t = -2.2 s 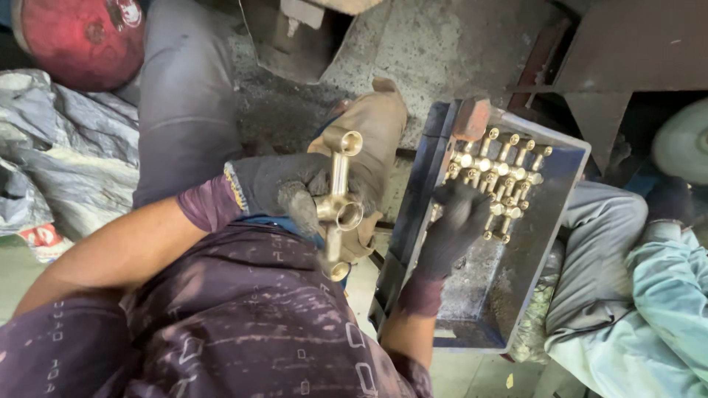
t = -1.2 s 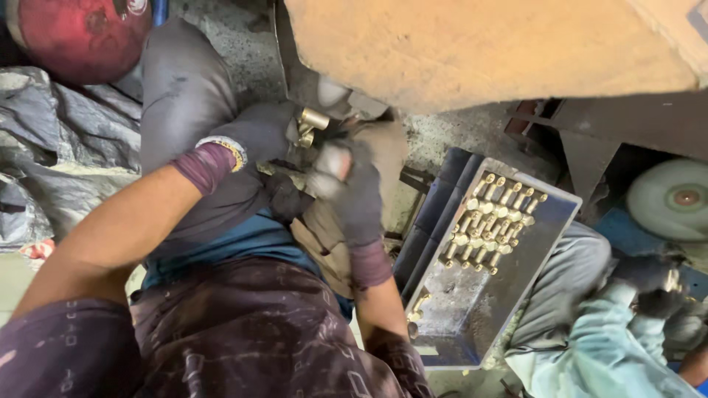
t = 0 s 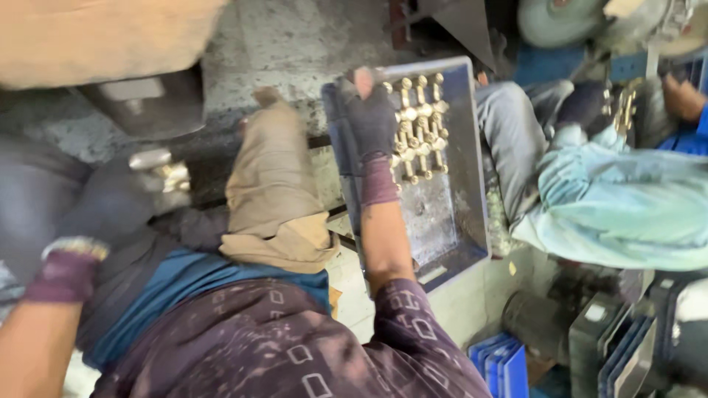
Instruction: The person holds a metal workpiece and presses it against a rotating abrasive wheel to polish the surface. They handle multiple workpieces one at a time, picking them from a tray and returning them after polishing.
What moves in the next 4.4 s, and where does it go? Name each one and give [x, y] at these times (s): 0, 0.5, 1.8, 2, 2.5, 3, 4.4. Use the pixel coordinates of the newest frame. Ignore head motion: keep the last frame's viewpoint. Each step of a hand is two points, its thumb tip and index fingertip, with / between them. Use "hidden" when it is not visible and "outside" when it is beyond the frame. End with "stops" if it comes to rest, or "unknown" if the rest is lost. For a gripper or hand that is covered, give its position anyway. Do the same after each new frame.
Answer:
brass cross-shaped pipe fitting: [166, 177] [263, 243] [204, 262] [225, 245] [233, 259] [183, 187] [170, 186]
reddish-brown polishing compound bar: [364, 82] [343, 86] stops
left hand: [181, 200]/[174, 166] [249, 291]/[273, 253] [87, 264]/[112, 248] [112, 222]/[137, 226] [157, 272]/[188, 242] [136, 211]/[158, 192] [129, 173]/[136, 151]
right hand: [346, 83]/[372, 88] [256, 266]/[256, 230] [212, 265]/[196, 239] [223, 258]/[208, 242] [231, 279]/[232, 222] [184, 207]/[162, 154] [152, 210]/[173, 178]

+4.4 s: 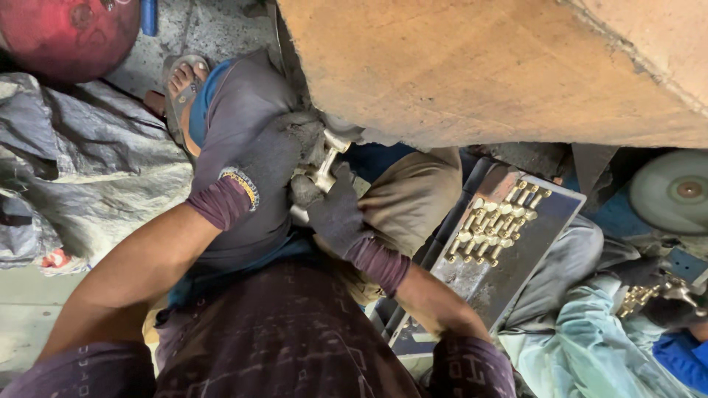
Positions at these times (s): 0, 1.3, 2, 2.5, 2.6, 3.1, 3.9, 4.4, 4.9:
brass cross-shaped pipe fitting: [322, 177] [355, 146] [314, 189] [332, 225] [341, 240] [362, 222] [350, 225] [372, 136] [352, 146]
left hand: [300, 145]/[317, 129] [301, 148]/[320, 129] [318, 154]/[325, 158] [327, 143]/[334, 170] [320, 163]/[326, 174] [385, 254]/[356, 205] [320, 198]/[338, 188] [318, 145]/[330, 132] [320, 142]/[335, 126]
right hand: [297, 188]/[324, 166] [344, 163]/[372, 137] [312, 178]/[301, 182] [318, 224]/[325, 208] [329, 234]/[329, 217] [319, 263]/[326, 224] [328, 229]/[357, 194] [366, 146]/[383, 111] [331, 160]/[364, 138]

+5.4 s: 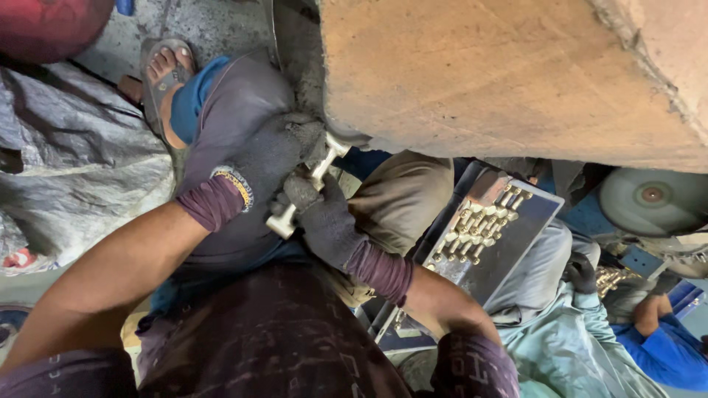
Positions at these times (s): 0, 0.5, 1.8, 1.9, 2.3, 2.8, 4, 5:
brass cross-shaped pipe fitting: [311, 184] [289, 182] [308, 187] [300, 191] [285, 175] [353, 285] [379, 309] [317, 169]
left hand: [301, 152]/[317, 141] [295, 147]/[308, 146] [299, 166]/[311, 158] [297, 165]/[313, 155] [300, 137]/[308, 153] [334, 263]/[348, 242] [367, 300]/[389, 288] [311, 132]/[318, 139]
right hand: [299, 194]/[294, 175] [267, 201]/[271, 178] [296, 197]/[292, 189] [304, 191]/[276, 191] [278, 177]/[268, 174] [308, 293]/[330, 262] [342, 277]/[387, 257] [294, 177]/[300, 158]

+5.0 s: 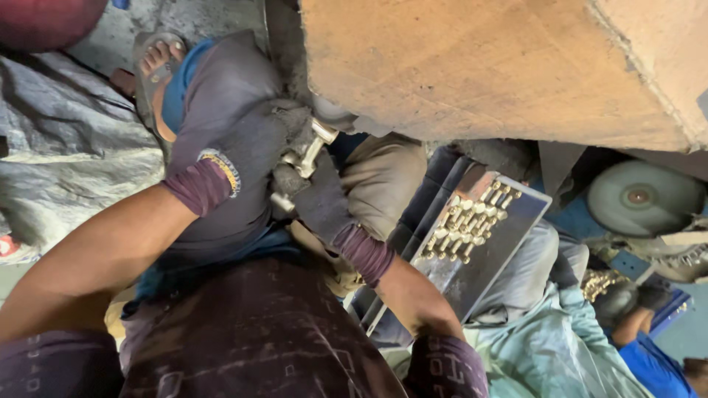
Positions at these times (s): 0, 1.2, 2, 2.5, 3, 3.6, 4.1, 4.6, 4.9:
brass cross-shaped pipe fitting: [303, 164] [292, 198] [403, 341] [395, 319] [348, 151] [329, 174] [326, 178] [350, 295] [301, 281]
left hand: [296, 127]/[304, 134] [267, 138]/[278, 125] [401, 353]/[439, 337] [387, 327]/[418, 323] [336, 149]/[342, 144] [335, 132]/[338, 143] [334, 138]/[333, 141] [316, 262]/[313, 249] [258, 263]/[263, 254]
right hand: [281, 171]/[288, 154] [269, 233]/[277, 203] [340, 272]/[377, 260] [343, 275]/[368, 256] [322, 163]/[329, 142] [324, 170]/[305, 159] [330, 166]/[312, 170] [379, 257]/[334, 248] [358, 218]/[300, 221]

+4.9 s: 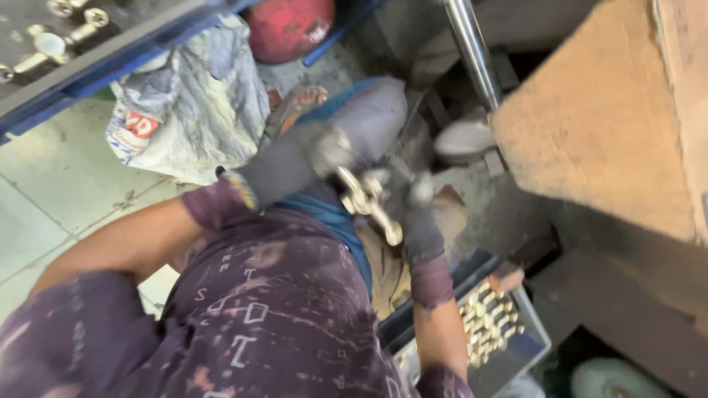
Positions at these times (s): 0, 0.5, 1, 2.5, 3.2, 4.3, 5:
brass cross-shaped pipe fitting: [364, 199] [371, 201] [292, 142] hidden hidden hidden hidden
brass cross-shaped pipe fitting: hidden hidden hidden hidden outside [445, 373] [442, 370]
left hand: [343, 161]/[348, 159] [343, 176]/[349, 181] [260, 168]/[259, 158] [294, 78]/[317, 63] [478, 297]/[488, 288] [468, 257]/[458, 258] [408, 197]/[415, 197]
right hand: [428, 178]/[368, 176] [409, 181]/[393, 183] [414, 145]/[410, 135] [465, 250]/[428, 165] [451, 254]/[469, 246] [423, 367]/[442, 372] [426, 370]/[426, 382]

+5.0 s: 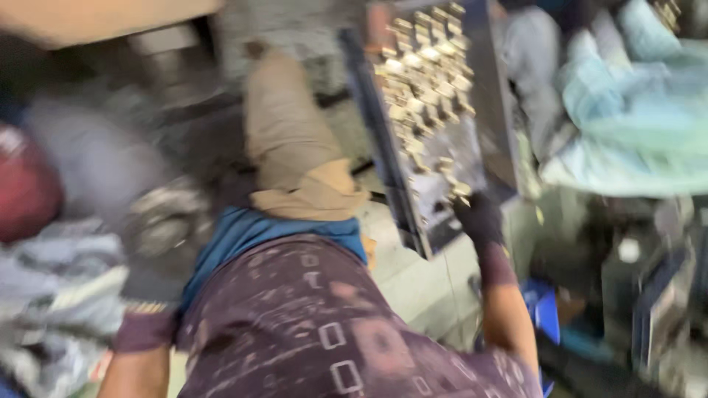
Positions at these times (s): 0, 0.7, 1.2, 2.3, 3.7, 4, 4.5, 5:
brass cross-shaped pipe fitting: [456, 186] [239, 203] [284, 203] [153, 183] [116, 74] [106, 87] [121, 224] [232, 249]
left hand: [187, 215]/[195, 202] [236, 193]/[234, 171] [270, 174]/[262, 159] [82, 166]/[111, 128] [150, 105]/[144, 93] [149, 120]/[138, 106] [123, 218]/[106, 207] [238, 268]/[176, 238]
right hand: [450, 201]/[463, 203] [268, 224]/[269, 201] [351, 204]/[323, 198] [258, 185]/[242, 177] [188, 101]/[184, 116] [169, 121]/[173, 122] [237, 200]/[217, 199] [283, 225]/[272, 211]

